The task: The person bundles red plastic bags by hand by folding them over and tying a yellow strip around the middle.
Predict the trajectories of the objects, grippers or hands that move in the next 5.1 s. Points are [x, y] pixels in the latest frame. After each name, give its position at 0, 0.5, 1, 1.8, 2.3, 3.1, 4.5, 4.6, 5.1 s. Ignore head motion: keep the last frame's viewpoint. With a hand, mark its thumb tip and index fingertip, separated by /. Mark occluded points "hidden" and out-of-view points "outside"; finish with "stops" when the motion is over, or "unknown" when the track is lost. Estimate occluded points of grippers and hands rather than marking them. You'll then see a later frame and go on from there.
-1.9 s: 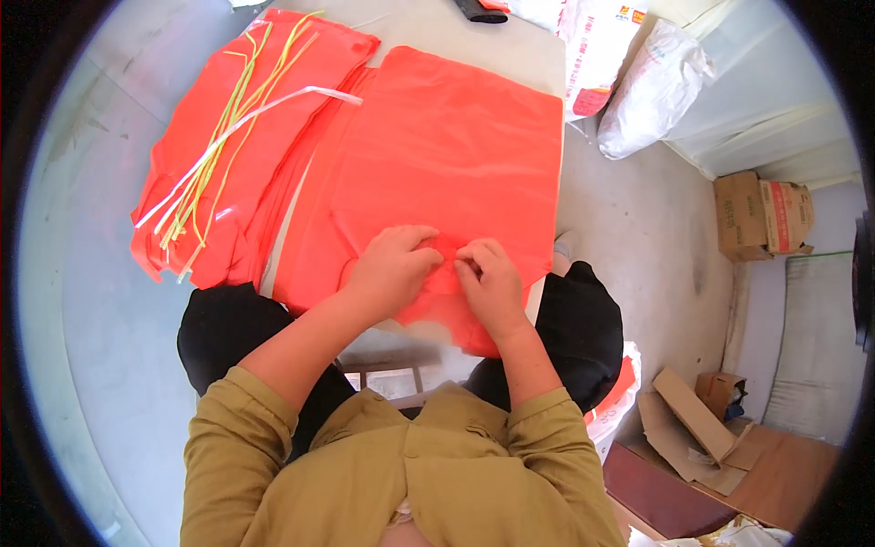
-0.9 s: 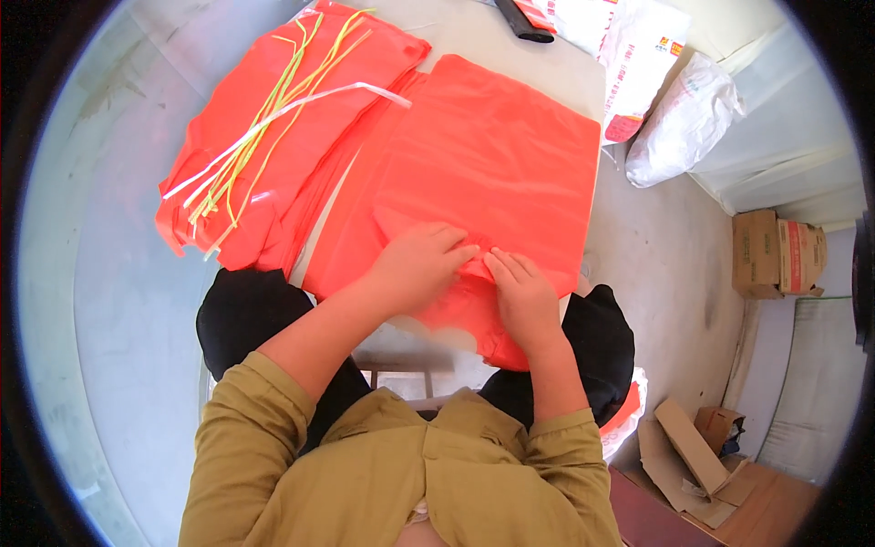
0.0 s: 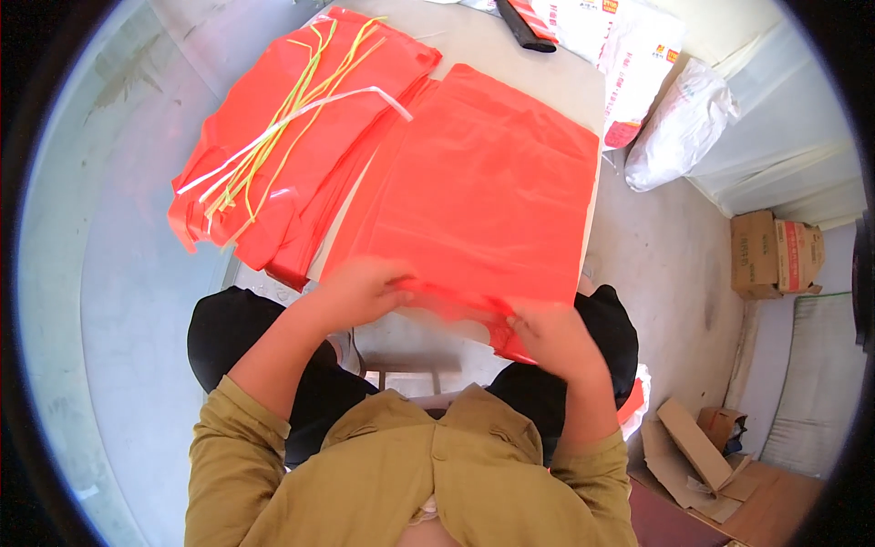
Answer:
folded bundle of red plastic bags: [462, 298] [463, 272] [459, 270] [465, 267] [460, 272] [475, 274] [484, 265] [482, 266] [477, 257]
left hand: [402, 299]/[409, 283] [401, 262]/[397, 245] [397, 258]/[384, 251] [392, 270]/[427, 243] [392, 252]/[391, 229] [389, 224]/[381, 208] [391, 272]/[427, 235] [389, 270]/[423, 237] [402, 216]/[395, 191]
right hand: [517, 318]/[507, 303] [511, 269]/[510, 273] [504, 277]/[515, 256] [528, 294]/[511, 264] [531, 277]/[526, 271] [576, 292]/[584, 273] [556, 321]/[545, 286] [562, 318]/[549, 287] [574, 267]/[583, 250]

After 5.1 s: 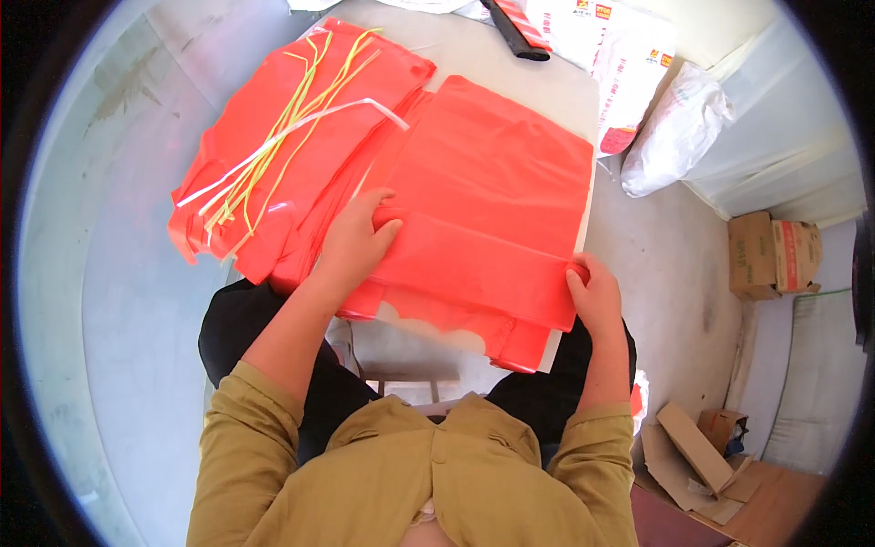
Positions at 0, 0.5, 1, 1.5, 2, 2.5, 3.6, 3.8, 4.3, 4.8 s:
folded bundle of red plastic bags: [473, 268] [477, 269] [474, 265] [505, 246] [474, 249] [454, 245] [446, 233] [446, 231] [449, 236] [452, 235]
left hand: [399, 229]/[392, 204] [420, 297]/[448, 247] [419, 270]/[436, 246] [448, 278]/[459, 269] [437, 309]/[431, 274] [415, 322]/[407, 269] [438, 350]/[467, 322] [439, 356]/[470, 322] [447, 368]/[474, 344] [315, 231]/[287, 201]
right hand: [569, 276]/[577, 258] [514, 317]/[507, 274] [531, 306]/[519, 274] [570, 266]/[582, 250] [494, 262]/[523, 230] [473, 279]/[484, 249] [436, 243]/[435, 199] [438, 225]/[435, 183] [442, 197]/[447, 160] [458, 215]/[462, 181]

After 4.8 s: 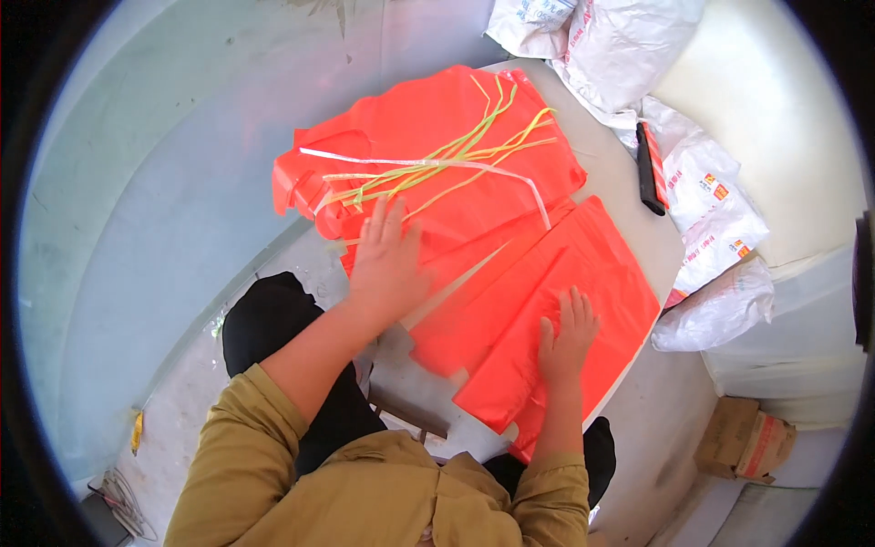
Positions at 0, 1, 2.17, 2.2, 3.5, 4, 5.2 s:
yellow tying strip: [431, 171] [472, 335] [476, 366] [478, 367] [494, 316] [495, 294] [488, 301]
left hand: [433, 270]/[422, 227] [488, 342]/[479, 355] [473, 389]/[468, 371] [475, 388]/[471, 372] [508, 316]/[504, 345] [508, 293]/[506, 323] [509, 304]/[514, 317]
right hand: [547, 320]/[564, 294] [468, 406]/[460, 397] [482, 426]/[475, 417] [482, 427]/[476, 418] [551, 380]/[542, 384] [559, 371]/[552, 369] [562, 359]/[560, 350]

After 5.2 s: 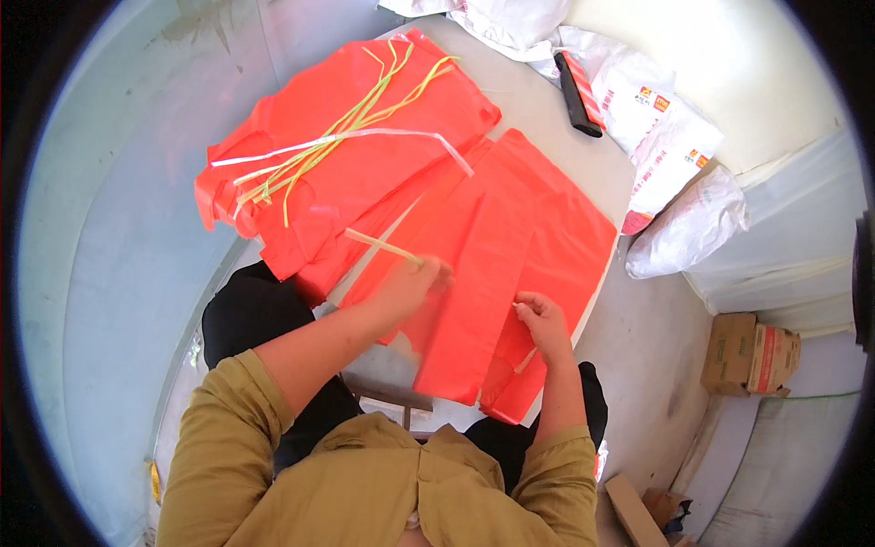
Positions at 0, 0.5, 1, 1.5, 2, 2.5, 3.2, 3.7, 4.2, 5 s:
yellow tying strip: [417, 260] [520, 306] [522, 303] [501, 264] [476, 290] [472, 273] [475, 293] [473, 281] [463, 280] [471, 286]
left hand: [438, 257]/[451, 271] [452, 265]/[456, 267] [439, 282]/[429, 284] [456, 272]/[453, 269] [464, 286]/[469, 277] [465, 279]/[460, 275] [466, 284]/[463, 282] [446, 268]/[438, 268] [440, 272]/[434, 270] [463, 282]/[460, 288]
right hand: [517, 304]/[515, 296] [550, 320]/[552, 328] [575, 308]/[565, 317] [514, 279]/[503, 266] [463, 282]/[462, 272] [476, 285]/[477, 278] [476, 291]/[480, 290] [496, 287]/[502, 288] [482, 277]/[476, 289] [466, 285]/[473, 284]

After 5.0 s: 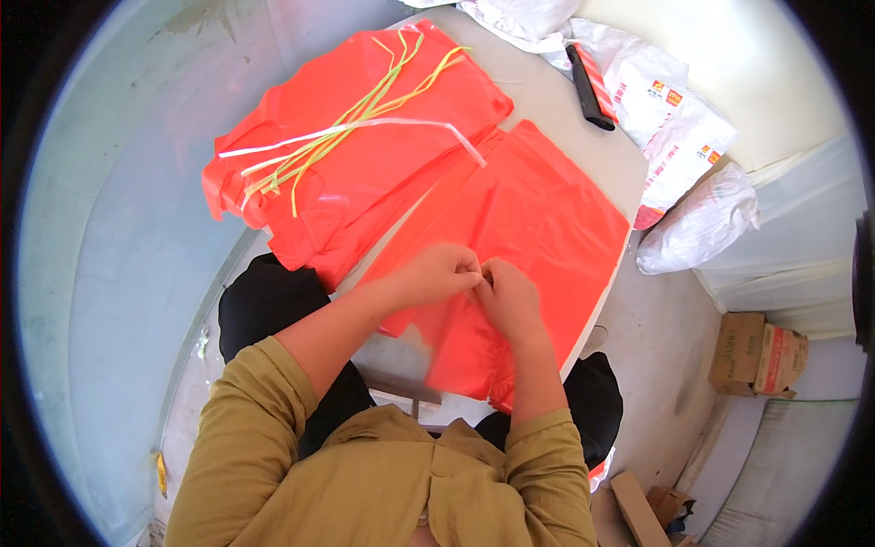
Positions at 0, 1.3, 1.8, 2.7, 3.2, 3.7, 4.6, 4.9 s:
folded bundle of red plastic bags: [481, 284] [481, 284] [481, 284] [492, 283] [450, 270] [486, 290] [550, 478] [547, 468]
yellow tying strip: [483, 278] [492, 272] [492, 276] [491, 279] [449, 268] [491, 290] [551, 478] [550, 468]
left hand: [476, 273]/[472, 280] [482, 268]/[474, 271] [478, 278]/[476, 273] [466, 260]/[463, 254] [454, 285]/[465, 275] [470, 303]/[469, 289] [445, 301]/[463, 272] [442, 296]/[459, 267]
right hand: [478, 276]/[485, 275] [492, 275]/[492, 263] [492, 282]/[493, 273] [501, 307]/[535, 275] [503, 291]/[528, 260] [480, 329]/[485, 304] [530, 489]/[541, 482] [533, 481]/[546, 483]

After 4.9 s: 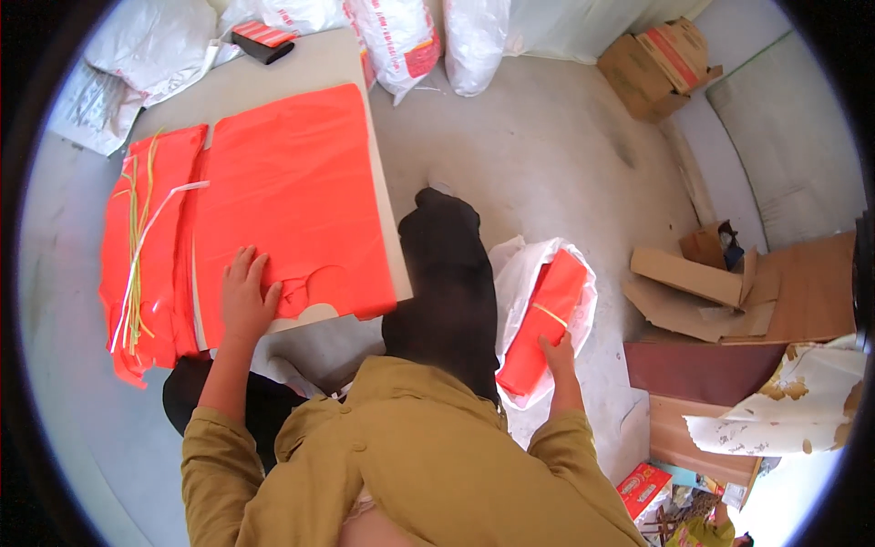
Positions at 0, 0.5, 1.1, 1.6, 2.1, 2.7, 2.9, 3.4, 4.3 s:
folded bundle of red plastic bags: [545, 317] [567, 319] [556, 293] stops
left hand: [276, 282]/[264, 254] [296, 281]/[280, 253] [302, 275]/[289, 249] [290, 278]/[279, 253] [267, 271]/[263, 249] [254, 280]/[238, 252] [254, 280]/[238, 251] unknown
right hand: [543, 339]/[563, 329] [569, 323]/[590, 319] [430, 237]/[431, 197] [357, 256]/[347, 219] unknown

